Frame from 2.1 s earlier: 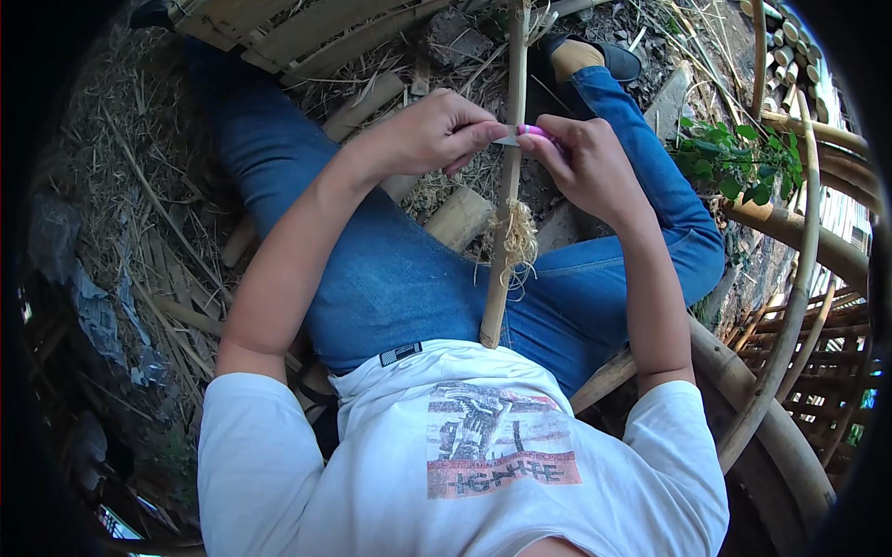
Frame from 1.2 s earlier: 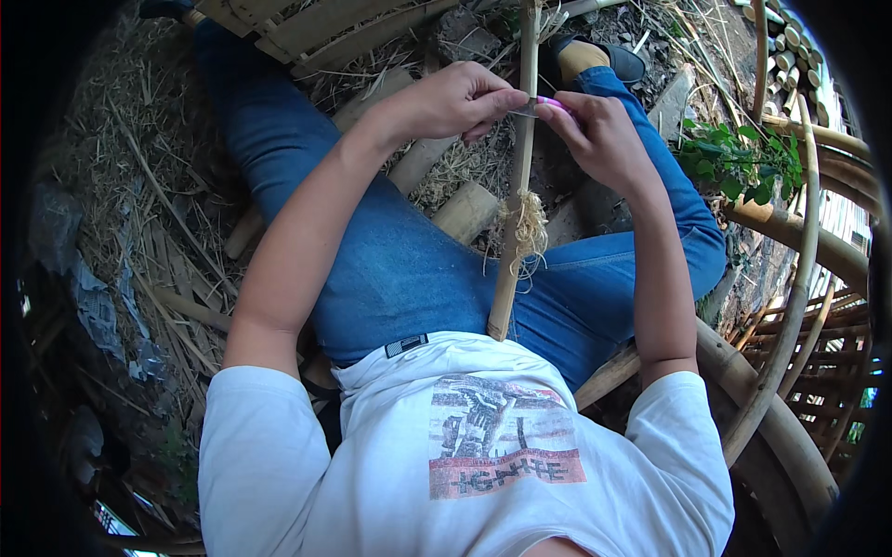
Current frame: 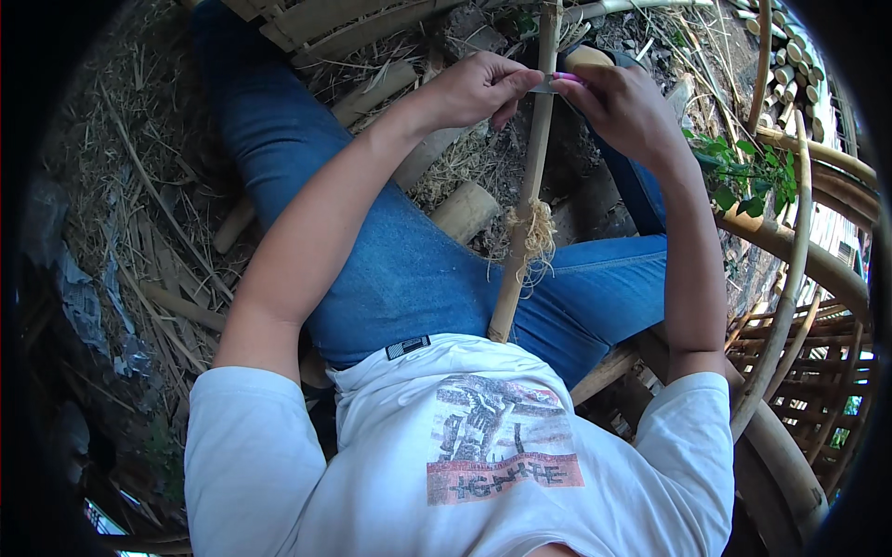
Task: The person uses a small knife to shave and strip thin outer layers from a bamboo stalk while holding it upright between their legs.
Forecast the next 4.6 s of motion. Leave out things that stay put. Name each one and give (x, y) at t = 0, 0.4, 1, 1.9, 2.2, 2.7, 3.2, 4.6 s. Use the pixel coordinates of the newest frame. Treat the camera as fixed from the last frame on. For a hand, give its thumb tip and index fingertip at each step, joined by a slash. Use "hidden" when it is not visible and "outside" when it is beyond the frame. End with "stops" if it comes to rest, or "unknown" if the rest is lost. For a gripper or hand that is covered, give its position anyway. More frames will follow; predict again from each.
small knife with pink handle: (548, 82) (535, 147) (541, 53) (548, 92) (528, 118) (536, 78) (518, 56) (512, 68)
bamboo stalk with curled shavings: (534, 167) (534, 167) (534, 167) (534, 167) (524, 165) (514, 155) (499, 157) (499, 157)
left hand: (543, 79)/(540, 101) (529, 137)/(504, 159) (537, 48)/(529, 68) (556, 74)/(519, 95) (537, 102)/(493, 119) (535, 64)/(505, 65) (519, 45)/(492, 61) (503, 65)/(494, 67)
right hand: (557, 82)/(573, 81) (545, 150)/(562, 150) (555, 54)/(563, 48) (556, 95)/(559, 113) (539, 116)/(529, 138) (545, 77)/(544, 89) (527, 61)/(523, 61) (519, 79)/(530, 83)

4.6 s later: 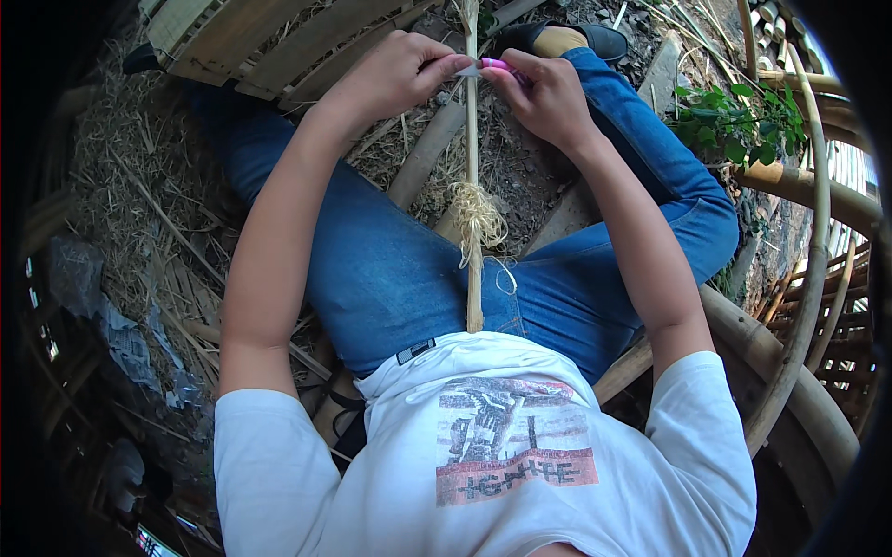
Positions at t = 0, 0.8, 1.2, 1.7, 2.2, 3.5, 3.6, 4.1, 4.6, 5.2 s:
small knife with pink handle: (475, 68) (476, 102) (471, 62) (483, 124) (481, 134) (482, 164) (479, 144) (476, 173) (477, 64) (475, 57)
left hand: (464, 68)/(459, 71) (461, 101)/(457, 101) (459, 58)/(459, 63) (467, 110)/(470, 106) (463, 122)/(466, 120) (465, 155)/(462, 158) (462, 135)/(461, 133) (459, 161)/(459, 157) (468, 65)/(465, 72) (465, 58)/(459, 62)
right hand: (483, 77)/(498, 78) (481, 108)/(494, 105) (477, 68)/(493, 67) (487, 126)/(502, 129) (483, 134)/(501, 130) (483, 161)/(498, 160) (480, 143)/(499, 141) (481, 169)/(497, 168) (486, 73)/(496, 71) (481, 66)/(495, 61)

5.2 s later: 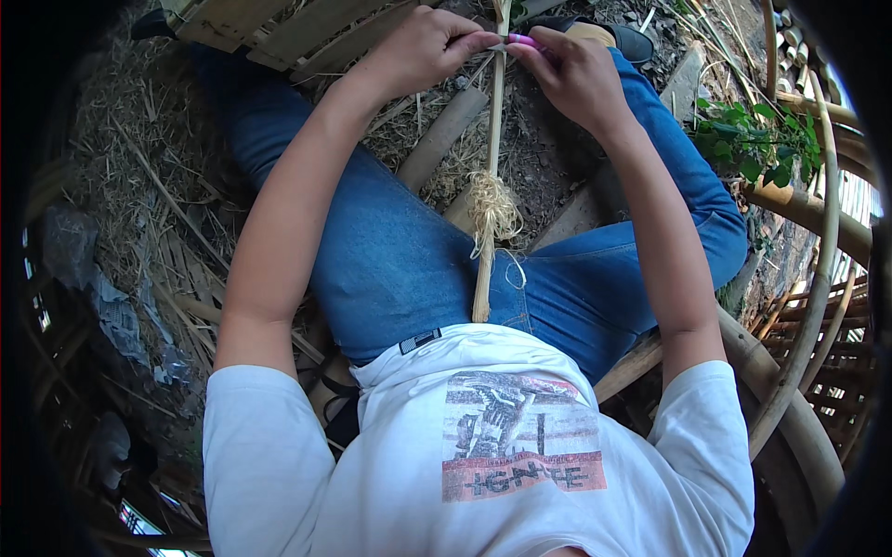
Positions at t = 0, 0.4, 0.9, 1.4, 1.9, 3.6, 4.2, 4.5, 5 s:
small knife with pink handle: (505, 42) (506, 32) (501, 109) (506, 69) (501, 64) (509, 46) (510, 46) (500, 127) (507, 48)
left hand: (494, 42)/(486, 46) (495, 27)/(488, 40) (491, 104)/(467, 122) (504, 66)/(493, 84) (495, 65)/(485, 83) (501, 62)/(500, 71) (507, 51)/(497, 59) (494, 119)/(496, 120) (498, 52)/(491, 62)
right hand: (510, 52)/(524, 49) (510, 41)/(521, 35) (509, 113)/(520, 107) (512, 72)/(519, 61) (501, 71)/(511, 66) (507, 68)/(514, 58) (511, 53)/(528, 47) (503, 126)/(520, 119) (509, 58)/(519, 54)

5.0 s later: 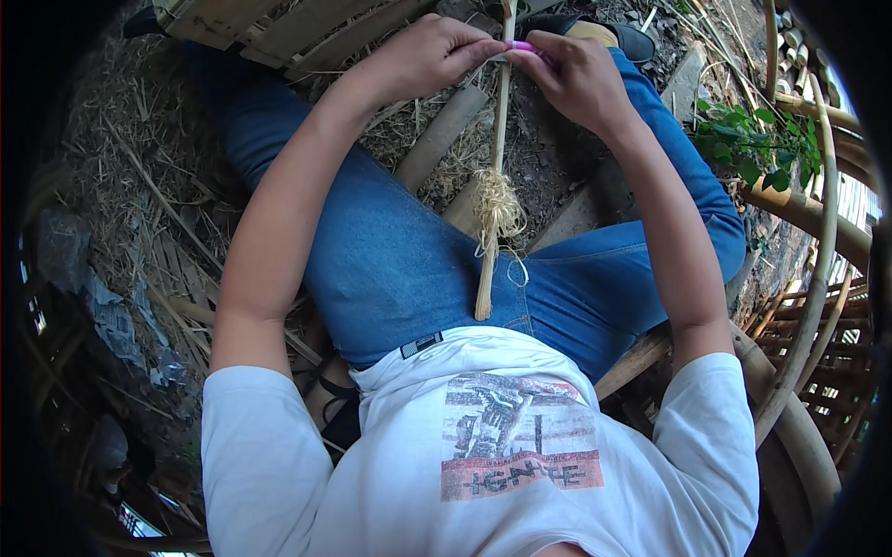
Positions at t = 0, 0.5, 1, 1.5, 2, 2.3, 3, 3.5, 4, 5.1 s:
small knife with pink handle: (509, 47) (512, 48) (503, 76) (502, 93) (502, 126) (511, 39) (500, 72) (508, 28) (514, 83) (502, 86)
left hand: (499, 51)/(492, 61) (506, 51)/(500, 62) (496, 80)/(491, 81) (497, 94)/(501, 86) (498, 120)/(502, 114) (507, 43)/(508, 45) (494, 77)/(492, 78) (509, 30)/(498, 41) (507, 82)/(507, 78) (498, 85)/(500, 83)
right hand: (511, 58)/(520, 54) (514, 60)/(527, 51) (507, 86)/(525, 75) (505, 99)/(518, 88) (506, 131)/(523, 122) (516, 50)/(536, 44) (506, 87)/(525, 76) (519, 36)/(532, 32) (514, 92)/(528, 81) (508, 91)/(523, 78)

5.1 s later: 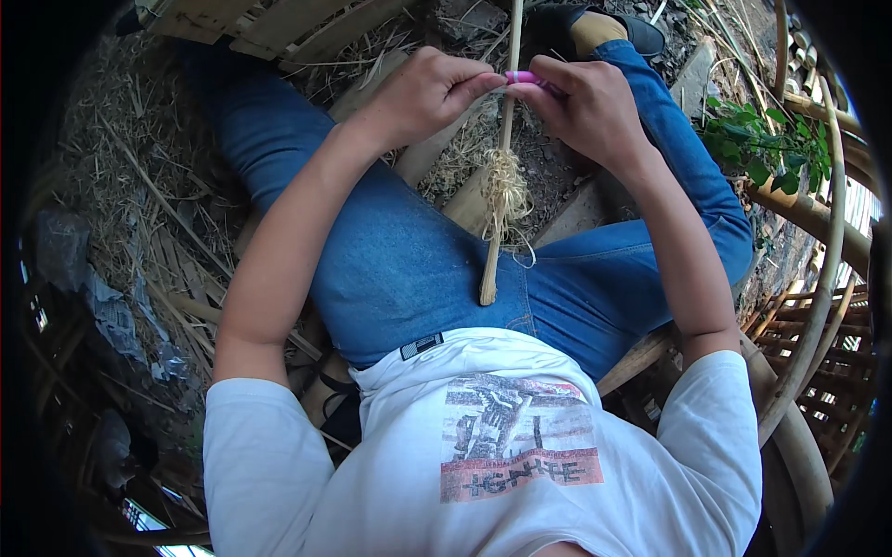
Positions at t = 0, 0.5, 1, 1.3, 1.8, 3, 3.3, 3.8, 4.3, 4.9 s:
small knife with pink handle: (506, 79) (510, 111) (546, 47) (549, 49) (639, 28) (532, 28) (543, 23) (538, 22) (531, 25) (531, 27)
bamboo stalk with curled shavings: (506, 125) (506, 125) (506, 125) (506, 125) (562, 122) (541, 138) stops
left hand: (502, 79)/(503, 76) (504, 101)/(503, 95) (548, 36)/(546, 45) (503, 3)/(508, 16) (565, 61)/(569, 73) (534, 7)/(506, 23) (544, 19)/(515, 38) (545, 13)/(525, 22) outside outside
right hand: (512, 85)/(527, 71) (513, 111)/(532, 105) (553, 49)/(569, 46) (580, 57)/(581, 56) (658, 49)/(642, 49) (547, 30)/(546, 23) (551, 20)/(551, 20) (553, 18)/(552, 22) (554, 24)/(555, 26) (556, 23)/(562, 30)

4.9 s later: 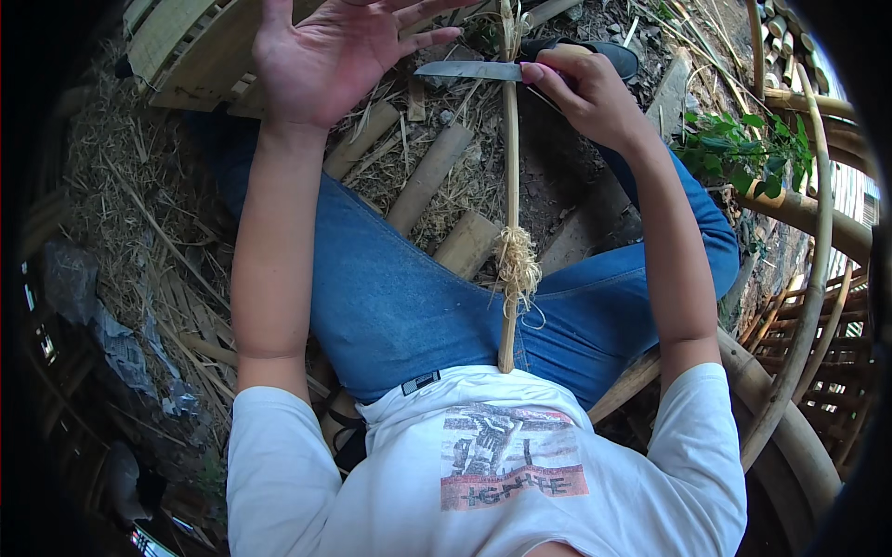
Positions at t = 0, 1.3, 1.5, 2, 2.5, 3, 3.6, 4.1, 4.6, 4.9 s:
small knife with pink handle: (502, 71) (510, 74) (510, 74) (507, 75) (507, 73) (503, 80) (506, 77) (498, 78) (493, 68) (499, 114)
left hand: outside (496, 70)/(471, 83) (504, 67)/(477, 83) (498, 77)/(473, 93) (494, 71)/(474, 90) (494, 77)/(473, 90) (492, 73)/(478, 92) (485, 80)/(477, 97) (481, 69)/(475, 80) (482, 109)/(476, 113)
right hand: (524, 65)/(532, 69) (524, 70)/(521, 66) (523, 70)/(520, 67) (521, 71)/(524, 70) (527, 69)/(527, 63) (517, 79)/(516, 76) (516, 76)/(521, 71) (509, 81)/(520, 74) (504, 67)/(515, 60) (515, 113)/(518, 112)

